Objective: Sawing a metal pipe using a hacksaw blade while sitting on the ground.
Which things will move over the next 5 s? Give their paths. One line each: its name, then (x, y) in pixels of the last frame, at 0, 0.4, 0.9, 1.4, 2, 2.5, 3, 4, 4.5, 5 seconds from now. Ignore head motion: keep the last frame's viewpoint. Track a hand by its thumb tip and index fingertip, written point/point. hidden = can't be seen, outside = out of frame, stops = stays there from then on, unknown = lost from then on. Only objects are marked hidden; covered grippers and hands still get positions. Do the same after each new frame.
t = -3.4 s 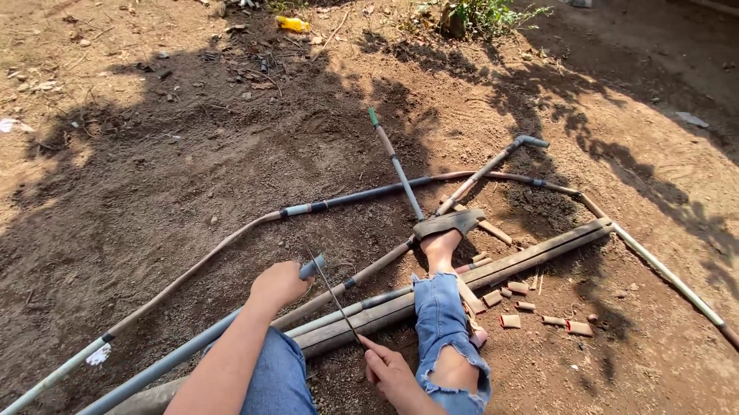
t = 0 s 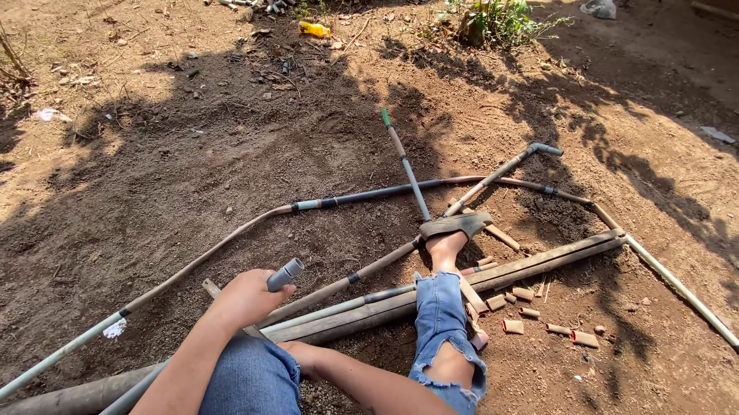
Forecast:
long blue-grey pipe: (144, 386) (171, 348) (208, 319) (193, 333) (183, 342) (211, 322) (225, 326) (205, 336) (201, 341) (207, 337)
hacksaw blade with black grip: hidden (331, 300) (395, 248) (381, 259) (351, 265) (355, 251) (353, 293) (347, 288) (346, 285) (348, 297)
left hand: (290, 295)/(281, 301) (289, 265)/(270, 285) (329, 256)/(307, 283) (350, 283)/(342, 271) (347, 282)/(334, 280) (348, 293)/(339, 290) (332, 284)/(323, 290) (320, 267)/(309, 276) (320, 271)/(313, 281) (326, 278)/(313, 288)

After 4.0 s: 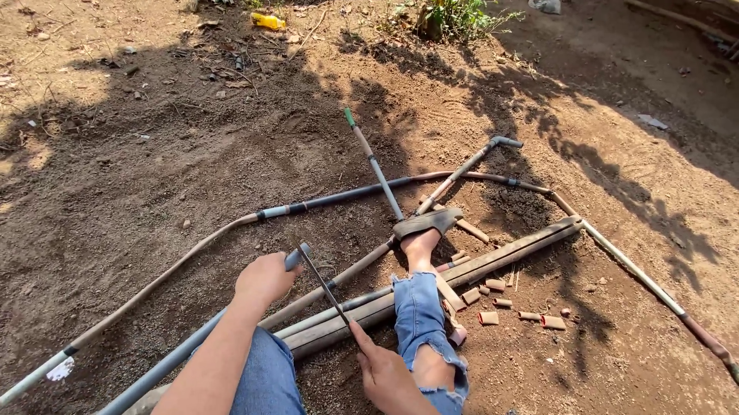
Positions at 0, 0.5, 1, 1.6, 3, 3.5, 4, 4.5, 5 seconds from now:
long blue-grey pipe: (179, 353) (175, 358) (181, 353) (179, 347) (176, 344) (170, 341) (168, 342) (175, 344) (186, 344)
hacksaw blade with black grip: (326, 289) (325, 286) (327, 298) (330, 289) (324, 284) (321, 276) (320, 267) (320, 264) (318, 274)
left hand: (297, 270)/(286, 280) (298, 274)/(290, 285) (303, 281)/(291, 292) (312, 288)/(300, 296) (307, 287)/(297, 295) (308, 291)/(298, 295) (315, 297)/(303, 301) (316, 298)/(305, 300) (304, 289)/(294, 295)
right hand: (362, 362)/(353, 324) (367, 366)/(358, 326) (362, 373)/(357, 334) (365, 358)/(352, 321) (359, 349)/(347, 318) (354, 347)/(344, 313) stops

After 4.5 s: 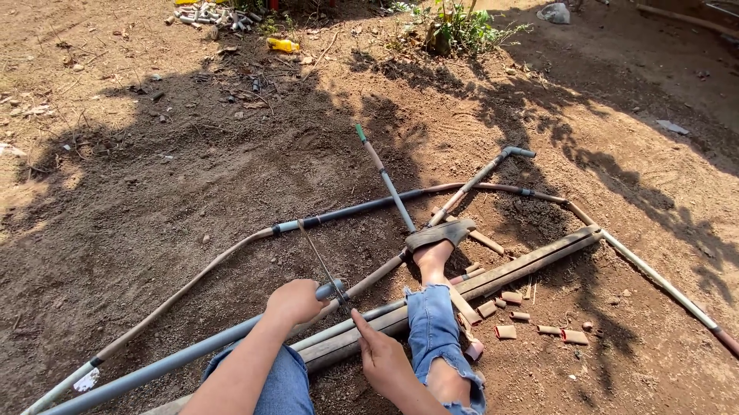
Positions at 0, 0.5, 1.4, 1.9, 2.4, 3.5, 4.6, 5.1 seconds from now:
long blue-grey pipe: (188, 354) (199, 353) (195, 350) (200, 350) (193, 359) (180, 370) (198, 359) (178, 354)
hacksaw blade with black grip: (327, 271) (325, 280) (323, 273) (318, 274) (325, 287) (332, 297) (334, 307) (333, 303)
left hand: (324, 304)/(313, 307) (312, 296)/(303, 302) (314, 299)/(306, 302) (314, 301)/(304, 307) (309, 291)/(300, 298) (308, 286)/(300, 295) (312, 295)/(304, 304) (310, 292)/(301, 297)
right hand: (363, 345)/(353, 313) (363, 349)/(352, 317) (359, 340)/(349, 308) (353, 336)/(343, 304) (363, 355)/(351, 320) (367, 365)/(357, 328) (366, 361)/(358, 342) (365, 355)/(350, 356)

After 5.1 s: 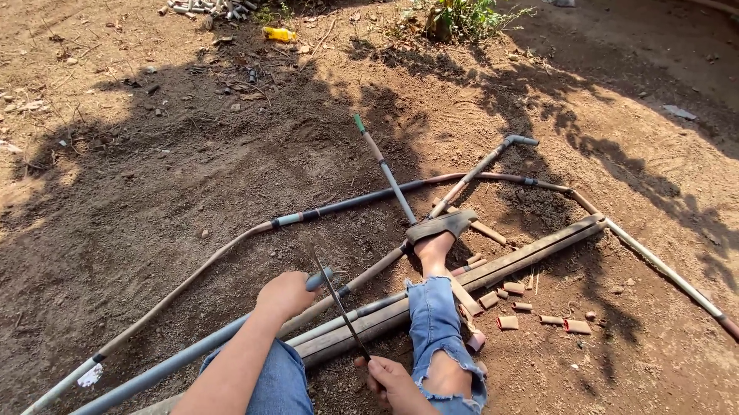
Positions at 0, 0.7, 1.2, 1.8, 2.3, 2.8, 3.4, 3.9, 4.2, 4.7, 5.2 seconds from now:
long blue-grey pipe: (187, 354) (194, 351) (212, 350) (173, 375) (174, 375) (187, 374) (183, 378) (170, 375) (202, 355) (237, 339) (242, 338)
hacksaw blade with black grip: (341, 307) (341, 284) (336, 301) (346, 313) (345, 309) (340, 309) (351, 307) (349, 300) (351, 289) (357, 292) (355, 286)
left hand: (318, 295)/(309, 300) (329, 302)/(319, 307) (320, 301)/(310, 307) (318, 299)/(308, 306) (319, 302)/(311, 307) (316, 298)/(307, 307) (320, 288)/(317, 284) (327, 283)/(320, 292) (329, 296)/(324, 295) (337, 294)/(330, 296) (341, 301)/(333, 304)
right hand: (372, 360)/(356, 360) (368, 344)/(356, 344) (364, 353)/(352, 351) (380, 371)/(371, 356) (374, 366)/(366, 351) (371, 364)/(364, 350) (389, 362)/(381, 348) (385, 360)/(377, 337) (385, 351)/(376, 318) (387, 365)/(381, 324) (389, 356)/(381, 316)

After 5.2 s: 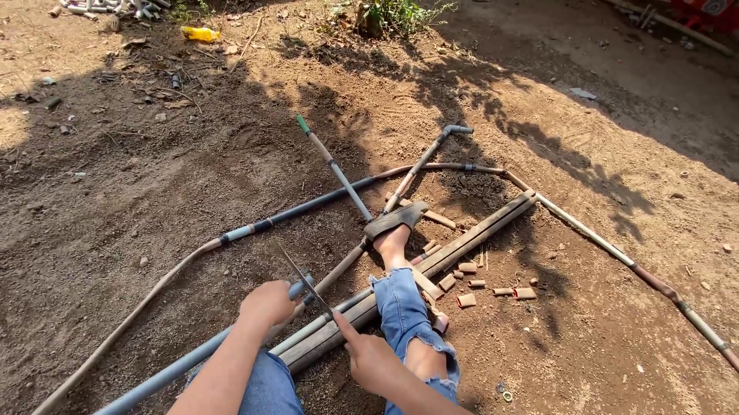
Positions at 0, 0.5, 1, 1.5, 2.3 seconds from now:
long blue-grey pipe: (188, 362) (178, 363) (176, 377) (173, 377) (160, 371)
hacksaw blade with black grip: (308, 286) (290, 273) (297, 289) (306, 296) (289, 281)
right hand: (351, 350)/(338, 312) (336, 343)/(321, 305) (342, 353)/(327, 313) (348, 355)/(333, 316) (333, 354)/(320, 308)

